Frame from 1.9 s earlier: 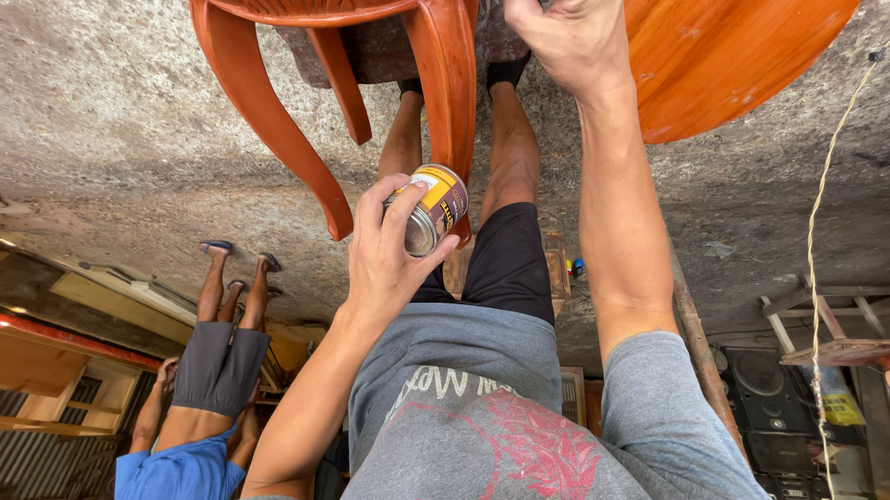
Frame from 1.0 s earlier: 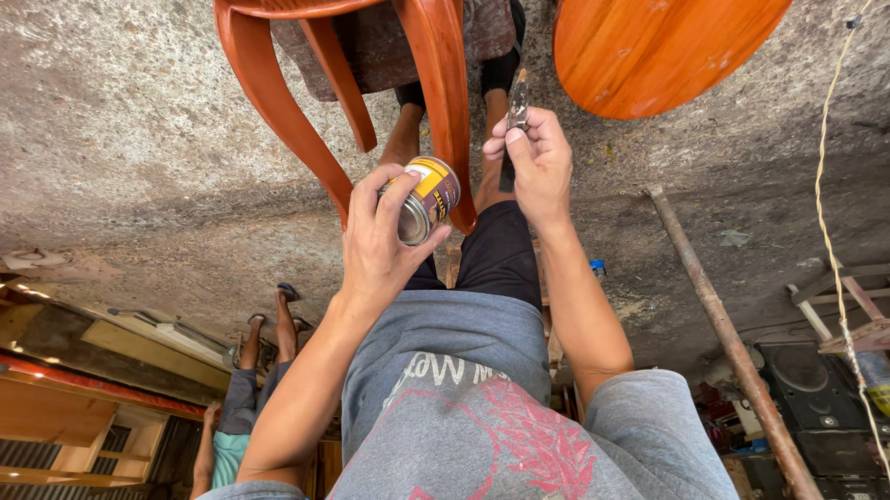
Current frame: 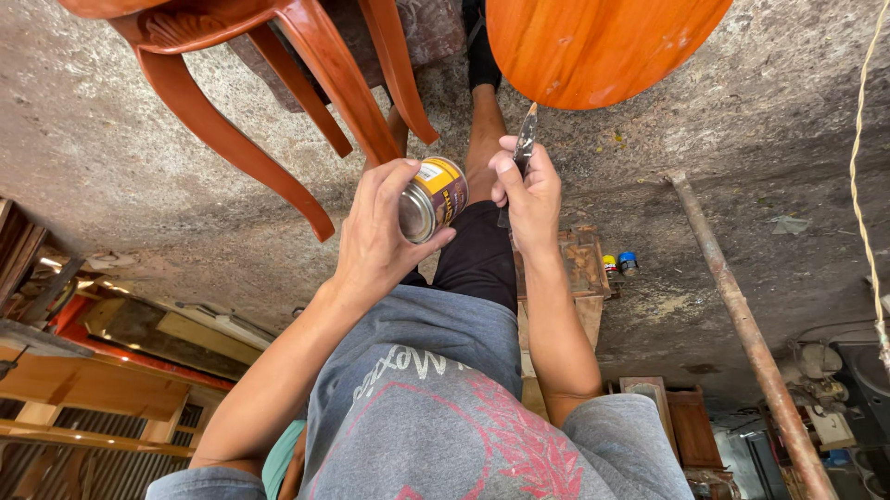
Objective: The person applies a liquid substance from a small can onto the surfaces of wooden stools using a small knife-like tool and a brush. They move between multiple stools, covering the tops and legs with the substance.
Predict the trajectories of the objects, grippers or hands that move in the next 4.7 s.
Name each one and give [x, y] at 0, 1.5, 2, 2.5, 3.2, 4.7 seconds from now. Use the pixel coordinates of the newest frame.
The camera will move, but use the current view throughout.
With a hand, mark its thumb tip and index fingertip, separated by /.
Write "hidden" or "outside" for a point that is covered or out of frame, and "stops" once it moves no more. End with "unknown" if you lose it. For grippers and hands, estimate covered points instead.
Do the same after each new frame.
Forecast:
small yellow and brown can: [432, 196] [317, 243] [297, 300] [338, 440] [236, 499] outside
round metal can lid: [413, 214] [296, 262] [282, 317] [321, 458] outside outside
small black-handled knife: [523, 150] [408, 202] [383, 279] [469, 389] [405, 428] outside
left hand: [447, 233]/[411, 161] [348, 276]/[319, 233] [323, 324]/[305, 296] [350, 430]/[325, 426] [263, 478]/[207, 493] outside
right hand: [501, 159]/[504, 142] [387, 215]/[387, 199] [355, 288]/[367, 267] [457, 387]/[467, 365] [394, 434]/[402, 414] outside

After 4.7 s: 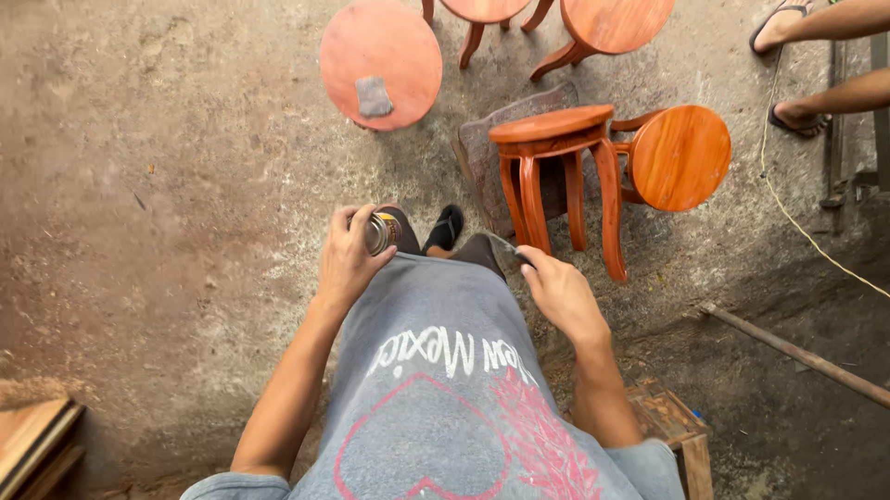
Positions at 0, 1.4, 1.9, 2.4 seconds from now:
small yellow and brown can: [381, 231] [385, 57] [394, 64] [394, 64]
round metal can lid: [374, 235] [381, 53] [390, 59] [390, 59]
small black-handled knife: [513, 251] [507, 265] [553, 319] [555, 307]
glossy orange wooden stool: [559, 164] [559, 164] [528, 169] [518, 171]
left hand: [392, 253]/[371, 207] [375, 78]/[391, 40] [490, 146]/[508, 123] [502, 139]/[514, 125]
right hand: [525, 271]/[524, 252] [499, 261]/[505, 262] [545, 305]/[554, 313] [547, 291]/[551, 296]

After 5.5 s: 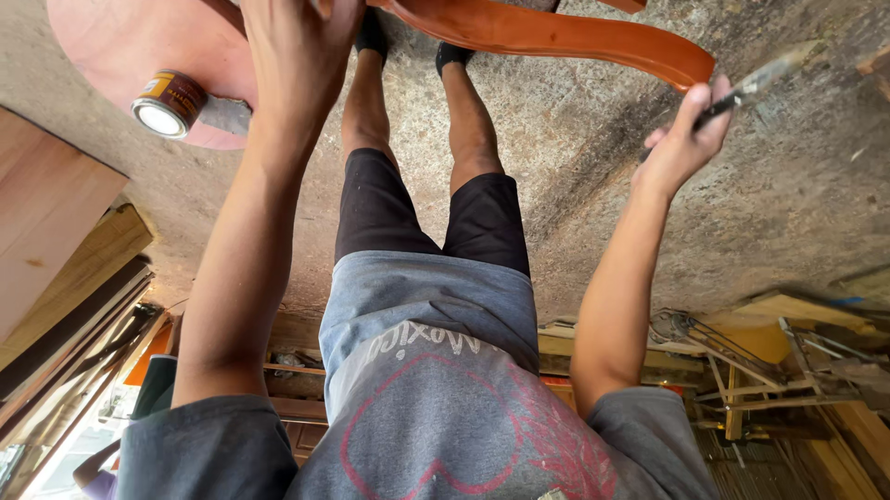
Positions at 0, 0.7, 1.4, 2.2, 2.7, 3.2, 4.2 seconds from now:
small yellow and brown can: [171, 103] [162, 105] [378, 224] [420, 117] [431, 76] [419, 62] [391, 118]
round metal can lid: [160, 118] [155, 119] [314, 272] [387, 148] [398, 102] [385, 86] [356, 135]
small black-handled knife: [730, 101] [467, 186] [515, 163] [606, 118] [485, 98] [476, 82] [489, 21]
glossy orange wooden stool: [466, 17] outside stops
left hand: [337, 9]/outside [197, 127]/[125, 101] [353, 279]/[303, 244] [438, 165]/[398, 90] [443, 113]/[408, 16] [433, 99]/outside [397, 165]/[378, 77]
right hand: [706, 87]/[719, 76] [444, 186]/[458, 167] [421, 235]/[412, 199] [598, 148]/[604, 119] [507, 134]/[491, 91] [483, 112]/[475, 66] [510, 54]/[503, 15]

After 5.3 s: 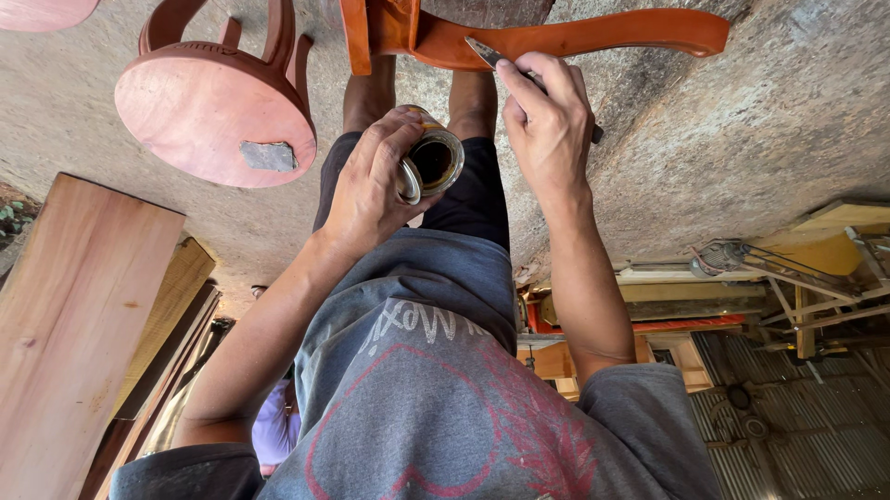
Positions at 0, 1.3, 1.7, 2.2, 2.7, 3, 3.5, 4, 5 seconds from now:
small black-handled knife: [515, 72] [499, 57] [576, 59] [548, 63] [569, 72] [552, 70] [548, 62] [552, 81] [554, 87]
right hand: [519, 95]/[504, 62] [517, 84]/[502, 58] [586, 89]/[579, 57] [565, 89]/[556, 55] [567, 95]/[556, 59] [562, 94]/[550, 57] [568, 90]/[554, 57] [573, 108]/[559, 77] [558, 110]/[548, 78]

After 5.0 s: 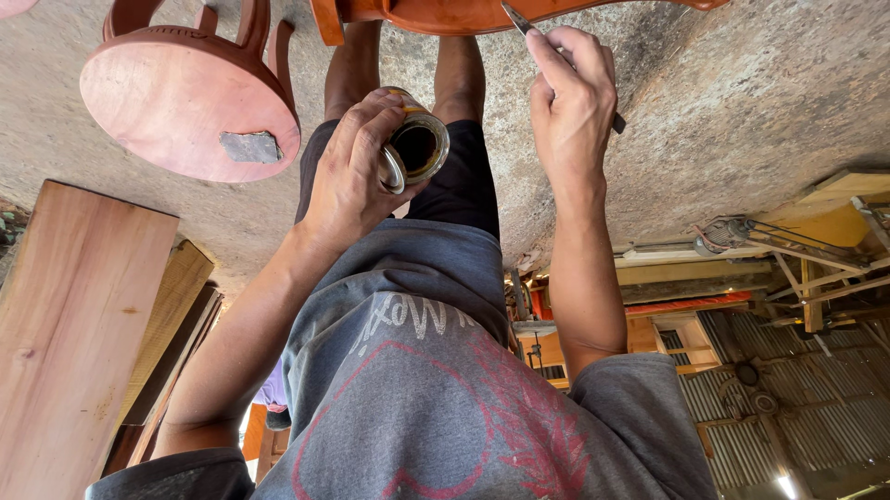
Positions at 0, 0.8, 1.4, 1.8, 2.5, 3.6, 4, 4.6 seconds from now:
small yellow and brown can: [414, 140] [408, 167] [560, 351] [627, 407] [523, 418] [351, 355] [321, 332] [320, 357]
round metal can lid: [392, 169] [382, 193] [535, 401] [610, 434] [518, 438] [343, 356] [314, 336] [316, 365]
small black-handled knife: [542, 43] [548, 112] [595, 314] [635, 377] [543, 390] [513, 374] [533, 293] [371, 10]
left hand: [426, 177]/[399, 113] [418, 197]/[392, 139] [550, 400]/[578, 400] [605, 432]/[650, 436] [530, 437]/[532, 440] [354, 353]/[331, 345] [332, 335]/[301, 327] [334, 357]/[299, 353]
right hand: [548, 70]/[534, 32] [549, 124]/[549, 98] [600, 321]/[570, 276] [650, 402]/[615, 337] [538, 415]/[512, 363] [489, 371]/[489, 360] [486, 294]/[486, 275] [323, 47]/outside

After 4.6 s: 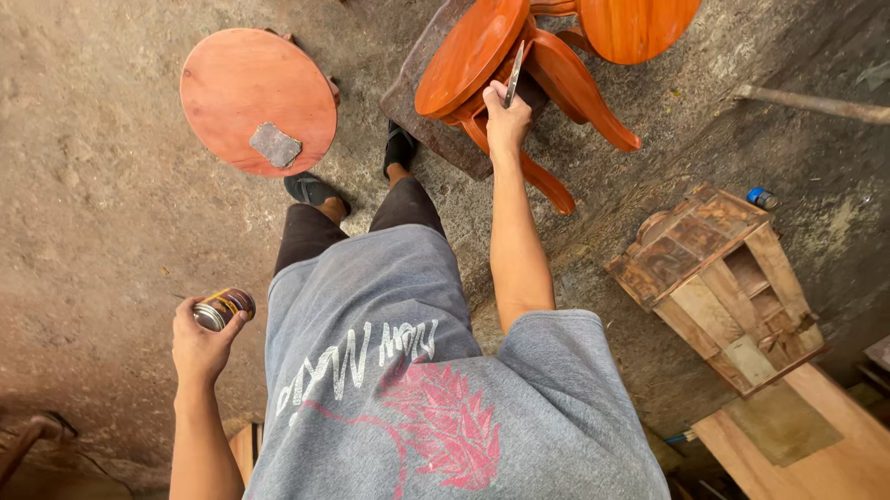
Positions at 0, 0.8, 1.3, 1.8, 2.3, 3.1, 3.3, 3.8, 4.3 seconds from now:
small yellow and brown can: [224, 310] [254, 297] [255, 304] [259, 298] [228, 248] [247, 111] [250, 106] stops
round metal can lid: [209, 318] [241, 305] [245, 313] [250, 309] [220, 261] [234, 110] [239, 106] [211, 95] [204, 89]
small black-handled knife: [512, 81] [520, 85] [514, 71] [522, 85] [504, 139] [326, 167] [314, 157] [273, 131] [244, 111]
left hand: [243, 314]/[194, 299] [277, 303]/[228, 286] [282, 311]/[233, 295] [282, 307]/[232, 293] [247, 265]/[200, 239] [235, 130]/[223, 87] [233, 110]/[230, 83] [228, 109]/[195, 78] [224, 94]/[181, 78]
right hand: [489, 77]/[495, 71] [494, 92]/[492, 93] [490, 83]/[487, 84] [497, 102]/[493, 102] [485, 153]/[494, 137] [328, 183]/[328, 166] [317, 170]/[319, 152] [281, 145]/[276, 128] [257, 131]/[243, 113]

